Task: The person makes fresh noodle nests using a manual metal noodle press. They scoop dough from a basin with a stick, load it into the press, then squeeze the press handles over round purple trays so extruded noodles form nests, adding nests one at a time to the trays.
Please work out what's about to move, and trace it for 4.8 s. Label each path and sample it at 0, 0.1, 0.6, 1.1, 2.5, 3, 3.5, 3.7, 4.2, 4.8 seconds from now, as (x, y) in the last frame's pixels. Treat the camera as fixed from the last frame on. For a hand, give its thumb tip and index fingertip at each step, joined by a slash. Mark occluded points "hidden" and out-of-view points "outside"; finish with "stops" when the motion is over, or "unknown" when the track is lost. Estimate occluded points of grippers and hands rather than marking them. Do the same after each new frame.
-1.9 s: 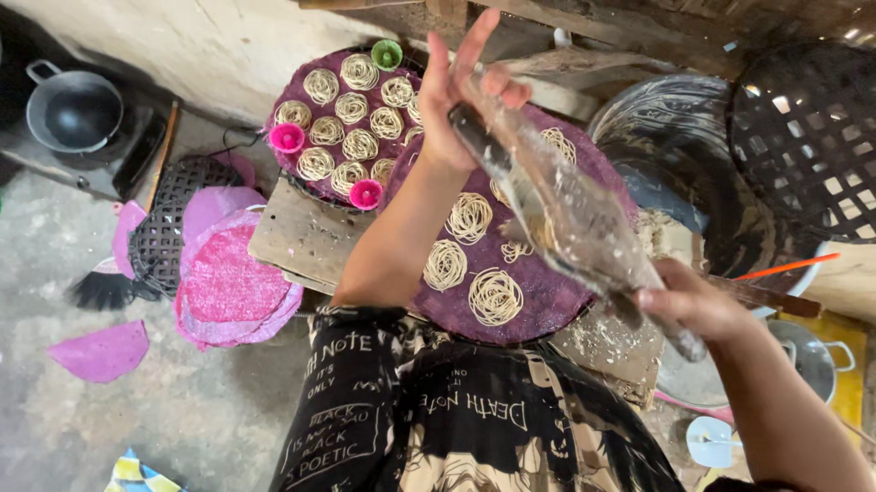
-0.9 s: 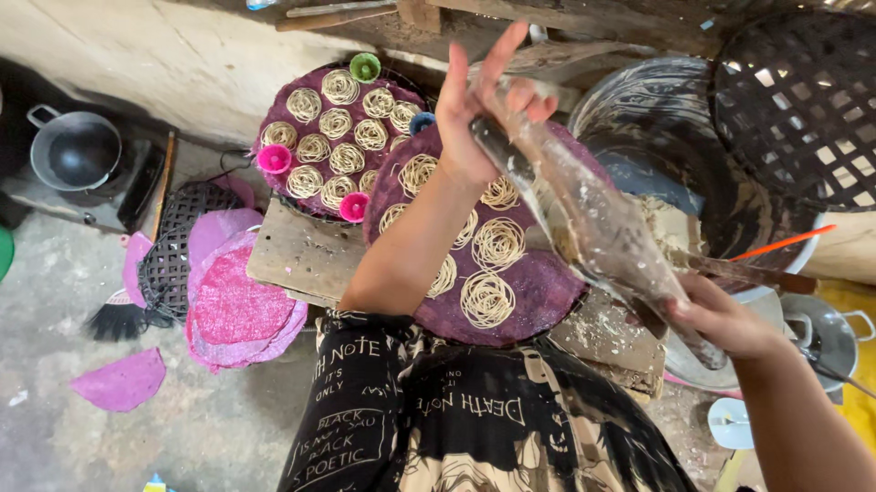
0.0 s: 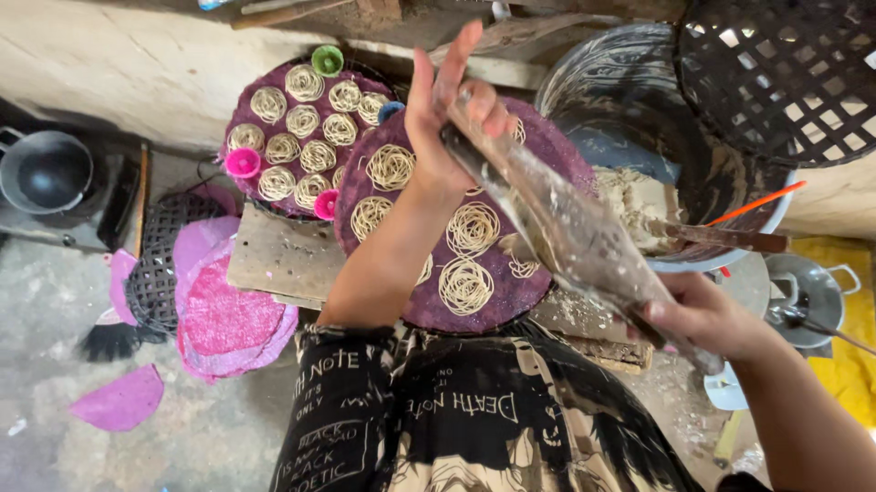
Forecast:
noodle press barrel with handles: (539, 243) (540, 254) (521, 256) (581, 182) (528, 200) (587, 135) (331, 229) (320, 228) (538, 176) (526, 180)
wooden press plunger with handles: (582, 239) (590, 249) (566, 257) (629, 165) (560, 192) (619, 120) (339, 211) (327, 214) (567, 153) (790, 256)
left hand: (416, 61)/(478, 31) (425, 78)/(487, 55) (410, 105)/(465, 88) outside (409, 54)/(458, 32) (522, 98)/(547, 47) (355, 176)/(336, 151) (357, 198)/(321, 163) (524, 202)/(509, 196) (497, 209)/(497, 193)
right hand: (656, 314)/(636, 311) (660, 325)/(643, 323) (627, 327)/(616, 329) (704, 236)/(662, 260) (616, 236)/(618, 260) (652, 209)/(628, 214) (628, 203)/(635, 180) (627, 199)/(635, 166) (637, 162)/(643, 118) (821, 195)/(867, 150)

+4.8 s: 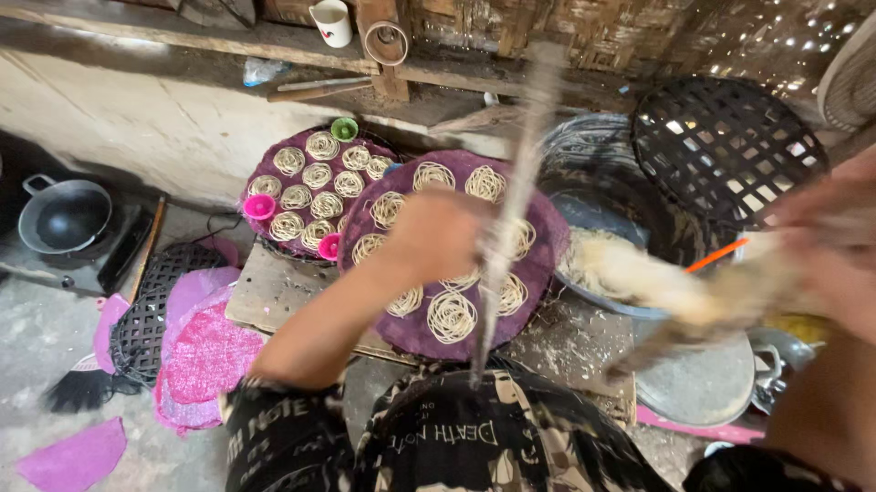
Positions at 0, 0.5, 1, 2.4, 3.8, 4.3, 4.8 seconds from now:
noodle press barrel with handles: (509, 225) (355, 219) (184, 292) (288, 297) (261, 292) (266, 292) (283, 279)
wooden press plunger with handles: (739, 290) (555, 200) (338, 208) (399, 242) (398, 249) (400, 252) (415, 250)
wooden dough stick: (705, 279) (705, 279) (672, 291) (581, 266) (646, 263) (609, 262) (618, 256)
left hand: (484, 251)/(483, 236) (421, 231)/(414, 191) (227, 273)/(214, 248) (346, 271)/(316, 244) (339, 277)/(317, 256) (340, 279)/(319, 261) (355, 272)/(330, 245)
right hand: (754, 235)/(784, 199) (644, 242)/(662, 214) (713, 297)/(724, 301) (605, 288)/(616, 282) (658, 282)/(671, 280) (620, 278)/(631, 273) (626, 276)/(639, 271)

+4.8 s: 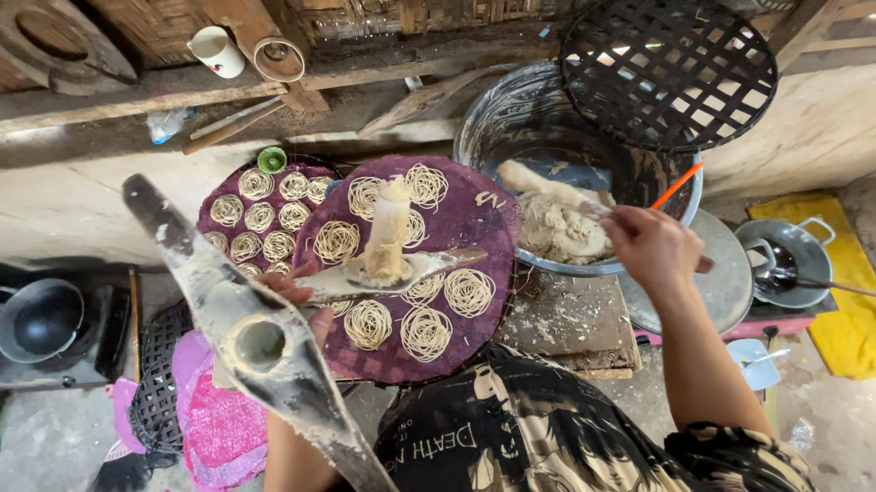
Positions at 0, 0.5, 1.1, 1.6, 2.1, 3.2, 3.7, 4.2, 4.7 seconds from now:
noodle press barrel with handles: (257, 344) (274, 334) (286, 334) (300, 309) (519, 232) (565, 214) (517, 188) (538, 196) (535, 197)
wooden press plunger with handles: (382, 269) (396, 267) (415, 274) (428, 271) (558, 297) hidden (556, 277) (564, 290) (556, 296)
wooden dough stick: (589, 208) (618, 229) (576, 236) (624, 228) (651, 219) (665, 211) (659, 177) (660, 196) (668, 251)
left hand: (329, 311)/(294, 293) (348, 302)/(315, 285) (365, 310)/(337, 292) (366, 294)/(337, 269) (524, 233)/(514, 202) (559, 219)/(558, 191) (525, 195)/(507, 167) (534, 205)/(520, 181) (534, 213)/(523, 187)
right hand: (603, 223)/(615, 214) (626, 233)/(635, 229) (580, 240)/(584, 237) (650, 237)/(652, 229) (691, 229)/(665, 215) (704, 215)/(730, 205) (720, 173)/(730, 155) (723, 192)/(725, 177) (613, 236)/(587, 205)

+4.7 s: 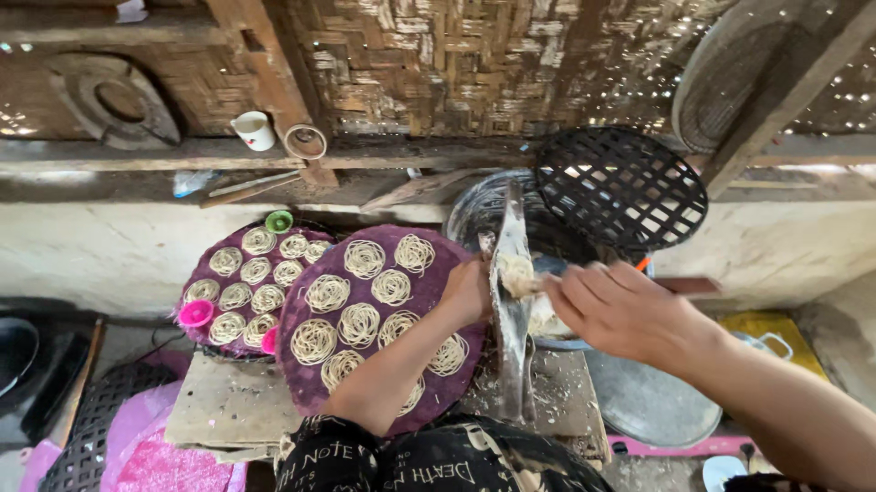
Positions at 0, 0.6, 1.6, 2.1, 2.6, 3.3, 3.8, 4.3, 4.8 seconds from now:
noodle press barrel with handles: (512, 277) (487, 242) (521, 264) (467, 247) (380, 233) (440, 294) (458, 305) (506, 338) (504, 277)
wooden press plunger with handles: (528, 376) (532, 324) (534, 327) (505, 319) (504, 314) (522, 268) (496, 289) (589, 271) (552, 242)
wooden dough stick: (602, 284) (594, 290) (602, 268) (617, 266) (605, 314) (605, 314) (605, 314) hidden hidden
left hand: (510, 292)/(502, 268) (503, 257)/(491, 239) (512, 273)/(500, 251) (493, 272)/(492, 246) (427, 273)/(424, 232) (445, 319)/(448, 286) (472, 329)/(466, 290) (367, 240)/(460, 110) (425, 173)/(450, 138)
right hand: (576, 305)/(553, 276) (624, 304)/(626, 290) (629, 296)/(634, 281) (648, 289)/(657, 283) (540, 291)/(488, 301) (520, 342)/(540, 245) (498, 352)/(509, 256) (640, 361)/(557, 399) (617, 284)/(553, 297)

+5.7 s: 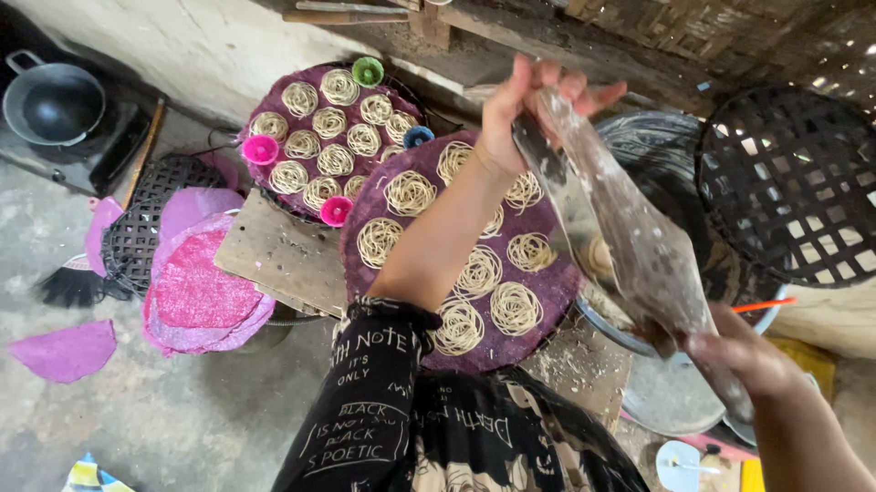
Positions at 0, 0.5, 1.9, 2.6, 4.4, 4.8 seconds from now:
noodle press barrel with handles: (589, 253) (581, 268) (709, 302) hidden hidden (762, 421)
wooden press plunger with handles: (652, 260) (633, 274) (768, 328) hidden hidden outside
round red mesh liner: (205, 283) (205, 283) (205, 283) (205, 283) (57, 135) (400, 124)
left hand: (520, 60)/(543, 93) (515, 81)/(541, 114) (342, 229)/(341, 216) (240, 329)/(226, 328) (189, 194)/(163, 136) (482, 232)/(527, 183)
right hand: (696, 345)/(657, 319) (677, 360)/(628, 328) (689, 392)/(683, 344) unknown

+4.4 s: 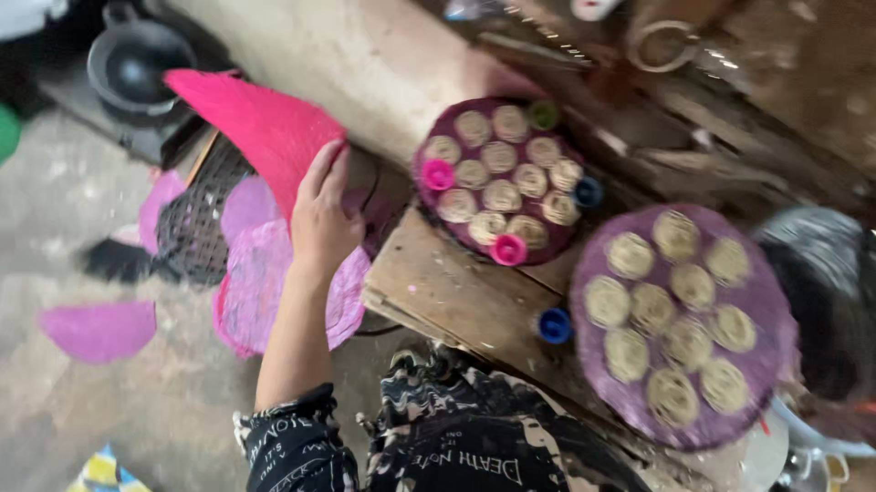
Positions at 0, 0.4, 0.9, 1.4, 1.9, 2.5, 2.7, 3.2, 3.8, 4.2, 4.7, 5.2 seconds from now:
noodle press barrel with handles: hidden outside outside (867, 424) (771, 370) (685, 385) (747, 423) (670, 393) (692, 405) (659, 418) (687, 381) (639, 340)
wooden press plunger with handles: hidden outside outside outside (865, 417) (757, 392) (855, 429) (729, 399) (763, 429) (715, 436) (748, 392) (689, 347)
round red mesh liner: (267, 130) (618, 182) (582, 259) (649, 304) (607, 289) (706, 327) stops
left hand: (344, 203)/(345, 144) (665, 298)/(727, 261) (660, 329)/(676, 295) (605, 270)/(602, 227) (479, 293)/(464, 252) (586, 165)/(703, 165) (724, 262)/(839, 193) (623, 195)/(678, 182) (657, 193)/(740, 185) (625, 219)/(692, 210) (653, 154)/(709, 157) (561, 149)/(624, 131)
right hand: outside outside outside outside/(816, 445) outside/(741, 401) outside/(698, 418) outside/(720, 446) (776, 491)/(696, 443) outside outside (776, 475)/(706, 426) (722, 406)/(679, 405)

